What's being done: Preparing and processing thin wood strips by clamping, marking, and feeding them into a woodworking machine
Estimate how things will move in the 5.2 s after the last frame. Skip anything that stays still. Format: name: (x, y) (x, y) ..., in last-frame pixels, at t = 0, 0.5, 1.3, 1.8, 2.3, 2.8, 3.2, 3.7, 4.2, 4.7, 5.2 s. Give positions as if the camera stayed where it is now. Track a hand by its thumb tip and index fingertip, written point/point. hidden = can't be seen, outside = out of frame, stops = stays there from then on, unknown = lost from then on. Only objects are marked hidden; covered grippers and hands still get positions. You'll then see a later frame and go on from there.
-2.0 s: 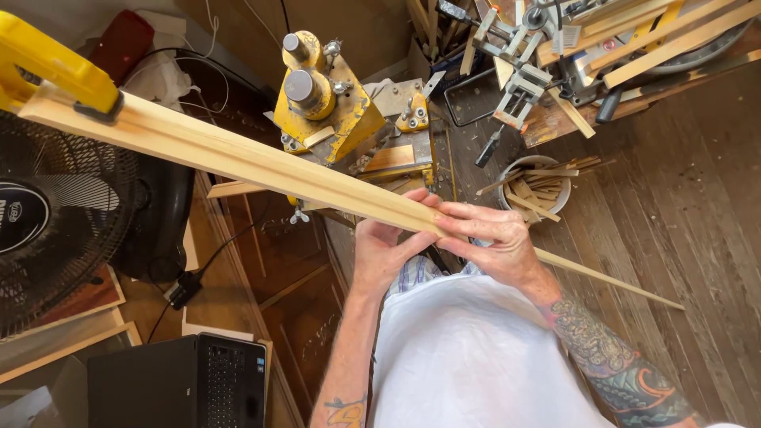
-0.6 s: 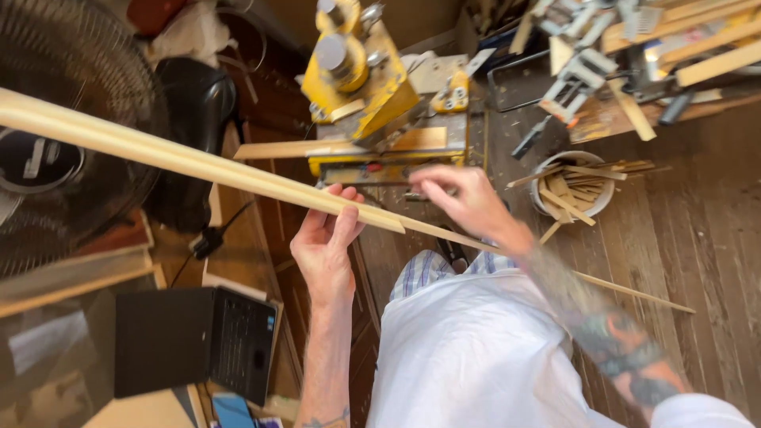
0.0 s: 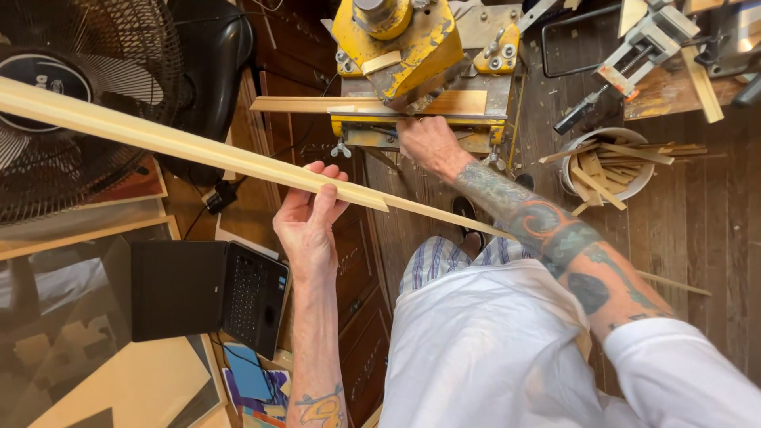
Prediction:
short mitered wood molding: (178, 147) (177, 143) (184, 142) (187, 144) (191, 142) (191, 142) (190, 140) (196, 143) (196, 140) (193, 137) (169, 149)
red-handled craft knife: (388, 130) (445, 218) (432, 232) (428, 235) (426, 234) (409, 220) (410, 229) (408, 216) (408, 213) (439, 194) (390, 142)
right hand: (411, 139)/(415, 141) (456, 230)/(440, 204) (415, 220)/(407, 204) (413, 223)/(405, 211) (412, 224)/(404, 212) (411, 225)/(403, 216) (415, 234)/(406, 229) (413, 222)/(405, 213) (411, 218)/(402, 207) (449, 202)/(442, 203) (411, 142)/(405, 145)

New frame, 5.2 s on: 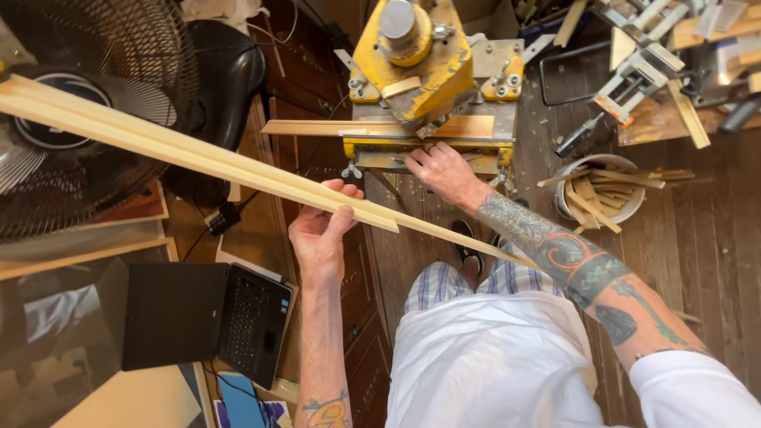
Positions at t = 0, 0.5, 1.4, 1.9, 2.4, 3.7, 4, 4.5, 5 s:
long thin wood strip: (383, 212) (380, 222) (384, 267) (390, 277) (404, 281) (483, 206) (494, 192) (476, 107) (425, 81)
short mitered wood molding: (196, 159) (174, 160) (199, 193) (193, 178) (141, 196) (359, 192) (369, 186) outside outside
yellow spring clamp: hidden outside outside hidden hidden (654, 142) (666, 107) (646, 123) (646, 123)
left hand: (352, 208)/(339, 185) (361, 223)/(347, 191) (376, 279)/(378, 248) (381, 293)/(388, 252) (386, 286)/(384, 249) (365, 185)/(394, 180) (387, 184)/(404, 155) (484, 114)/(470, 76) (498, 113)/(482, 72)
right hand: (420, 161)/(414, 163) (427, 161)/(430, 163) unknown

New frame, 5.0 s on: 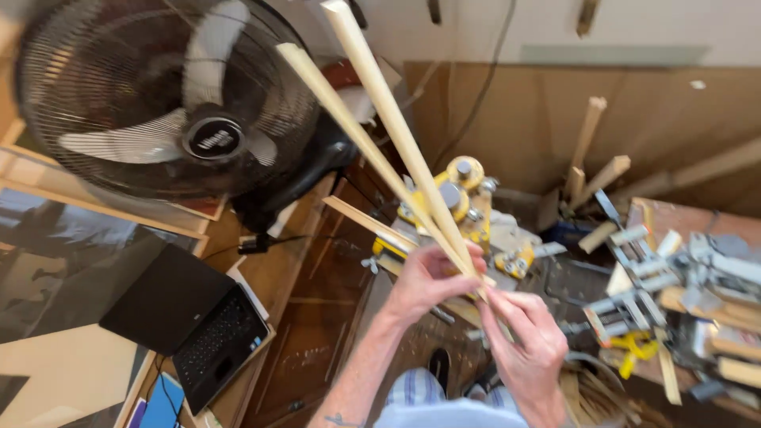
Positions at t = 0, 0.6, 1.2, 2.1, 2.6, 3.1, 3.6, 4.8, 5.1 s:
long thin wood strip: (446, 244) (474, 275) (450, 262) (429, 292) (439, 275) (464, 285) (457, 275) (430, 259) (432, 256)
short mitered wood molding: (402, 137) (691, 245) (649, 255) (566, 262) stops
left hand: (481, 286)/(483, 256) (455, 258)/(458, 227) (448, 243)/(441, 221) (376, 252)/(381, 247) (390, 240)/(382, 240) (404, 256)/(408, 247) (408, 257)/(410, 245) stops
right hand: (482, 304)/(489, 291) (672, 359)/(678, 359) (631, 343)/(635, 341) (593, 424)/(593, 425) (605, 374)/(616, 389) (602, 365)/(624, 386) (476, 291)/(488, 280) (481, 271)/(483, 288) (484, 275)/(484, 289)

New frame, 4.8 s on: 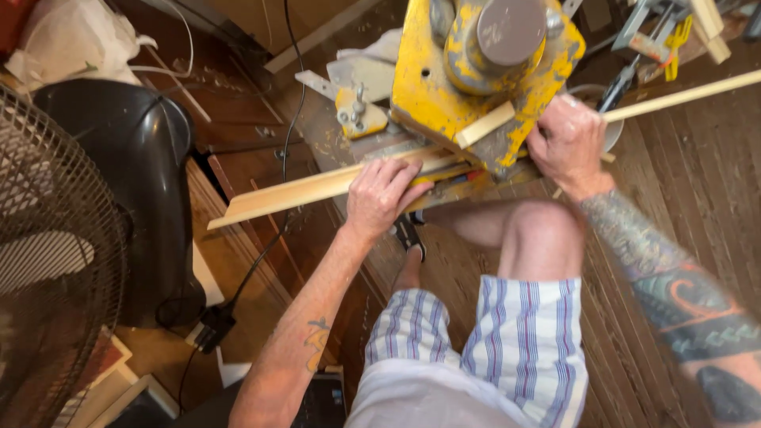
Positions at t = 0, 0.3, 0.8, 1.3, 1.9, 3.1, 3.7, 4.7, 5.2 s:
long thin wood strip: (458, 159) (456, 154) (458, 157) (460, 155) (459, 157) (463, 154) (464, 160) (492, 149) (508, 143)

